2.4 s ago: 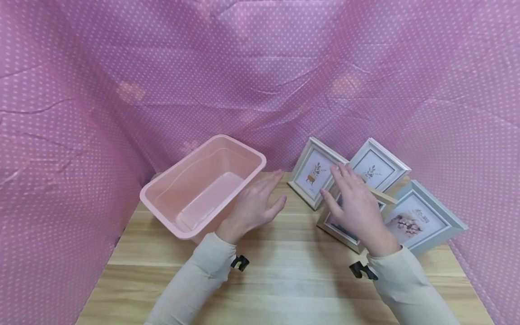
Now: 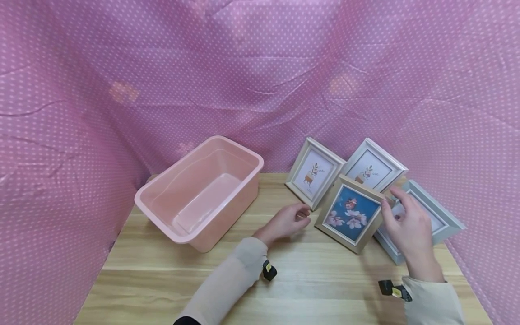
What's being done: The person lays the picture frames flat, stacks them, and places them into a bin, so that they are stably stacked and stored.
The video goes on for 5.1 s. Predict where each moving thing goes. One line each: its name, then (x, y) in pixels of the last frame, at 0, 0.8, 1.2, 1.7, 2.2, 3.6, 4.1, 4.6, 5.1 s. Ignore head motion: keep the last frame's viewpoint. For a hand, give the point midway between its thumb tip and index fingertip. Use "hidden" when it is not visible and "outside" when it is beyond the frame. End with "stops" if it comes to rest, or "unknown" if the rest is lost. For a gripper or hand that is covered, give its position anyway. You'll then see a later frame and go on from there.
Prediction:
tan picture frame with blue floral picture: (351, 213) (351, 214) (352, 213) (349, 217) (346, 217) (333, 213) (321, 211) (315, 212) (309, 213)
left hand: (307, 214) (316, 219) (316, 218) (313, 219) (308, 219) (288, 210) (278, 204) (273, 201) (269, 198)
right hand: (383, 195) (385, 199) (385, 199) (385, 201) (384, 203) (371, 208) (357, 212) (351, 217) (345, 222)

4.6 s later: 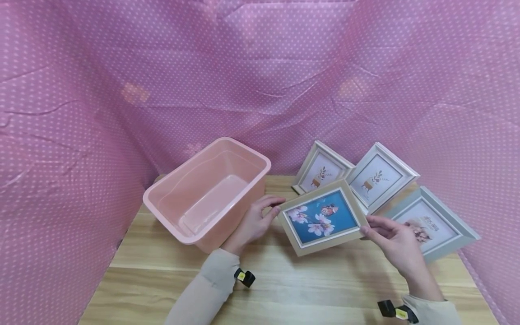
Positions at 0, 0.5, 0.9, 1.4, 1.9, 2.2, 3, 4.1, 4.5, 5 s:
tan picture frame with blue floral picture: (323, 218) (316, 218) (313, 218) (313, 221) (311, 224) (309, 225) (310, 224) (310, 222) (308, 221) (306, 220)
left hand: (279, 204) (276, 201) (273, 198) (271, 201) (271, 208) (270, 209) (267, 207) (268, 214) (265, 214) (262, 211)
right hand: (359, 223) (352, 228) (348, 228) (348, 229) (349, 229) (349, 230) (350, 230) (350, 226) (347, 227) (342, 230)

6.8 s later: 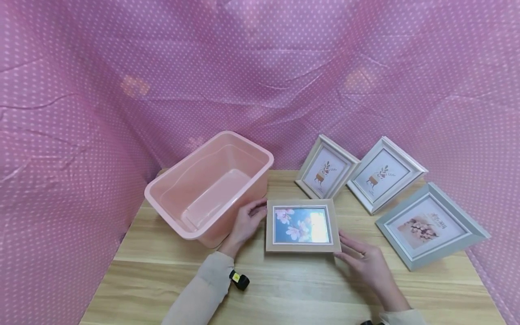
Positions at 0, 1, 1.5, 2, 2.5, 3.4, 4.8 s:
left hand: (263, 205) (266, 213) (267, 214) (267, 213) (266, 212) (269, 208) (285, 196)
right hand: (332, 245) (327, 252) (327, 252) (327, 251) (328, 246) (343, 217) (346, 178)

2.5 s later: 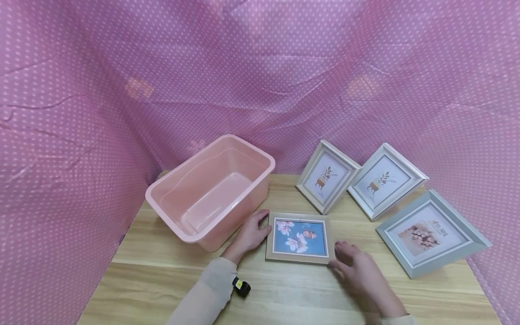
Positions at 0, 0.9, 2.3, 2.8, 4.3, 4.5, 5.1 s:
left hand: (266, 217) (270, 212) (286, 201) (287, 200) (284, 199) (283, 197) (284, 188)
right hand: (328, 252) (344, 223) (347, 184) (339, 182) (351, 175) stops

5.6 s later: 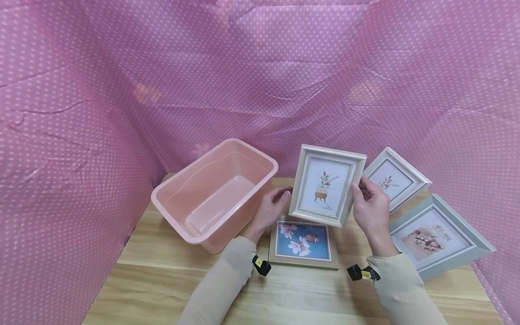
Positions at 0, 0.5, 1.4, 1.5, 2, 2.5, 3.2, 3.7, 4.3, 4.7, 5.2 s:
cream picture frame with deer picture: (325, 185) (319, 189) (315, 193) (315, 193) (317, 193) (316, 193) (315, 194) (315, 199) (312, 201) (313, 203) (316, 207)
left hand: (287, 190) (283, 189) (282, 197) (283, 199) (282, 212) (281, 219) (280, 219) (278, 221) (271, 219) stops
right hand: (350, 179) (346, 180) (341, 182) (341, 182) (342, 181) (341, 180) (344, 177) (351, 173) (347, 180) (351, 186) (354, 198)

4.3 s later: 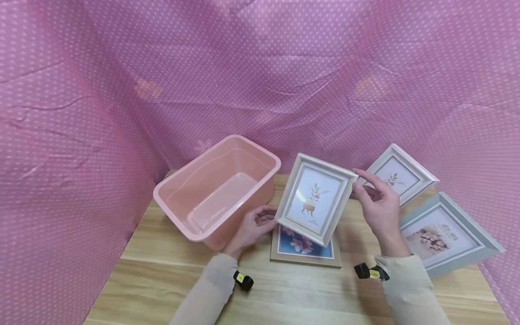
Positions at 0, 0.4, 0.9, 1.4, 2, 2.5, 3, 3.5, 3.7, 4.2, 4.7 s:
cream picture frame with deer picture: (314, 199) (316, 200) (318, 205) (317, 210) (313, 215) (309, 219) (305, 223) (305, 228) (305, 229) (304, 232) (304, 234)
left hand: (273, 216) (271, 214) (272, 213) (269, 210) (268, 206) (268, 205) (268, 205) (271, 205) (271, 206) (271, 210) (271, 213)
right hand: (351, 177) (355, 184) (357, 196) (358, 212) (354, 226) (345, 237) (337, 247) (335, 253) (335, 255) (335, 259) (335, 261)

